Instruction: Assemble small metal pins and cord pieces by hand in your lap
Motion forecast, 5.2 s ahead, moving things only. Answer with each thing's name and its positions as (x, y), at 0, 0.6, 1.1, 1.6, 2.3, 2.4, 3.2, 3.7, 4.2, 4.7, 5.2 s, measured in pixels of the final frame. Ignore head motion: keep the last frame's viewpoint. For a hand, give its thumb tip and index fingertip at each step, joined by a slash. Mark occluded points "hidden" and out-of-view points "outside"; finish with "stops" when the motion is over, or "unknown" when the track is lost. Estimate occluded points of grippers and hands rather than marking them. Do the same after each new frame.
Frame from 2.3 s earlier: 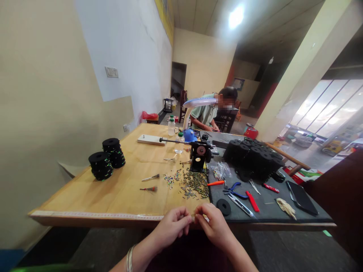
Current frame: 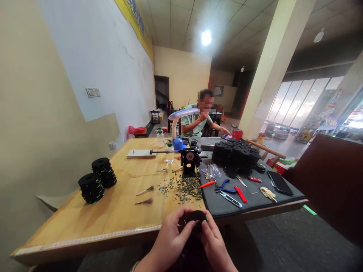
black foam spool disc: (195, 221) (185, 219) (178, 216) (181, 244) (187, 238) (187, 236) (190, 234) (191, 241) (192, 243) (192, 244) (186, 243)
thin cord with green beads: (197, 221) hidden hidden (191, 238) (184, 233) (181, 232) (181, 235) hidden hidden hidden (190, 238)
left hand: (194, 222)/(196, 216) (183, 218)/(181, 213) (178, 215)/(176, 208) (182, 239)/(183, 238) (186, 240)/(184, 235) (186, 238)/(182, 232) (189, 239)/(187, 232) (188, 231)/(188, 233) (191, 234)/(191, 232) (197, 241)/(195, 237) (188, 234)/(189, 230)
right hand: (203, 224)/(196, 214) (184, 236)/(182, 226) (187, 234)/(187, 245) (193, 231)/(191, 237) (189, 245)/(187, 243) (189, 241)/(188, 242) (189, 240)/(186, 238) (190, 247)/(188, 249) (194, 248)/(194, 250) (192, 249)/(192, 251) (195, 244)/(194, 246)

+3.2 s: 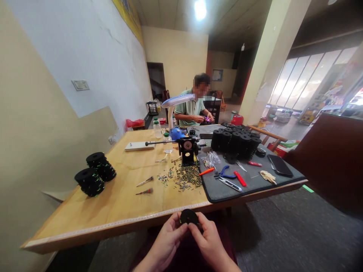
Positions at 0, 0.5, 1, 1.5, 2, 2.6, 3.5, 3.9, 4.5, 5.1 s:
black foam spool disc: (189, 219) (191, 226) (192, 226) (192, 228) (186, 227) (190, 223) (192, 225) (193, 225) (191, 230) (192, 228)
thin cord with green beads: (181, 220) hidden hidden hidden (190, 222) (190, 221) hidden hidden hidden hidden
left hand: (189, 224)/(187, 217) (188, 216)/(188, 218) (191, 218)/(191, 216) (197, 224)/(195, 221) (189, 219)/(189, 215) (189, 218)/(191, 209) (192, 225)/(193, 214) (194, 223)/(193, 218) (191, 230)/(195, 215) (193, 229)/(195, 220)
right hand: (189, 224)/(186, 222) (191, 229)/(189, 231) (195, 230)/(195, 232) (193, 231)/(193, 233) (195, 227)/(194, 229) (195, 216)/(195, 222) (198, 217)/(195, 220) (199, 218)/(195, 221) (197, 217)/(198, 223) (196, 221)/(194, 226)

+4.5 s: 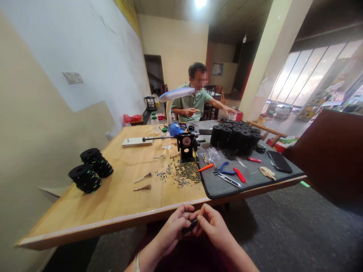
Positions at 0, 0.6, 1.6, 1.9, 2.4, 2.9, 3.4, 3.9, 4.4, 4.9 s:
black foam spool disc: (189, 226) (191, 224) (189, 227) (188, 227) (190, 223) (191, 226) (190, 226) (190, 226) (186, 229) (178, 228)
thin cord with green beads: hidden hidden hidden hidden hidden hidden (193, 220) (192, 222) (191, 224) (182, 223)
left hand: (190, 226)/(194, 212) (191, 225)/(194, 217) (190, 224)/(190, 214) (189, 223)/(190, 213) (194, 222)/(193, 216) (195, 218)/(193, 219) (193, 218)/(192, 218) (194, 218)/(192, 218) (189, 220)/(188, 217) (179, 220)/(179, 217)
right hand: (195, 213)/(196, 219) (195, 218)/(193, 222) (194, 215)/(194, 222) (195, 215)/(196, 221) (196, 216)/(194, 219) (193, 214)/(194, 220) (195, 212)/(195, 219) (193, 215)/(194, 221) (201, 207)/(201, 212) (197, 193)/(195, 192)

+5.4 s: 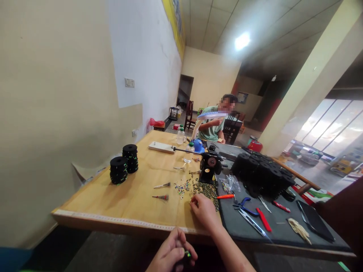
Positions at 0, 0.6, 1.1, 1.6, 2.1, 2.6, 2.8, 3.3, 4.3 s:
black foam spool disc: (184, 258) (179, 258) (176, 249) (180, 251) (180, 252) (181, 254) (182, 255) (183, 256) (184, 252)
thin cord with green beads: (188, 255) (183, 253) (179, 246) (187, 249) (187, 251) (189, 252) (189, 253) (191, 255) (191, 250)
left hand: (186, 249)/(184, 245) (181, 249)/(178, 245) (177, 242)/(177, 238) (184, 249)/(186, 236) (184, 254)/(187, 236) (185, 258)/(188, 239) (186, 260)/(187, 242) (186, 261)/(188, 243) (187, 252)/(188, 240)
right hand: (195, 203)/(192, 204) (186, 197)/(184, 198) (188, 201)/(188, 204) (188, 244)/(191, 254) (189, 248)/(191, 256) (191, 250)/(190, 256) (191, 253)/(190, 259) (193, 252)/(194, 254) (195, 249)/(196, 254)

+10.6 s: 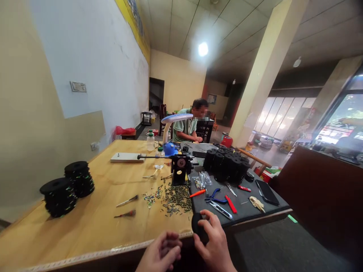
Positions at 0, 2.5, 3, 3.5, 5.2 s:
black foam spool disc: (199, 226) (240, 254) (215, 217) (209, 214) (209, 214)
right hand: (199, 234)/(197, 227) (237, 245)/(237, 245) (217, 216)/(213, 210) (186, 243)/(183, 245) (183, 234)/(180, 248)

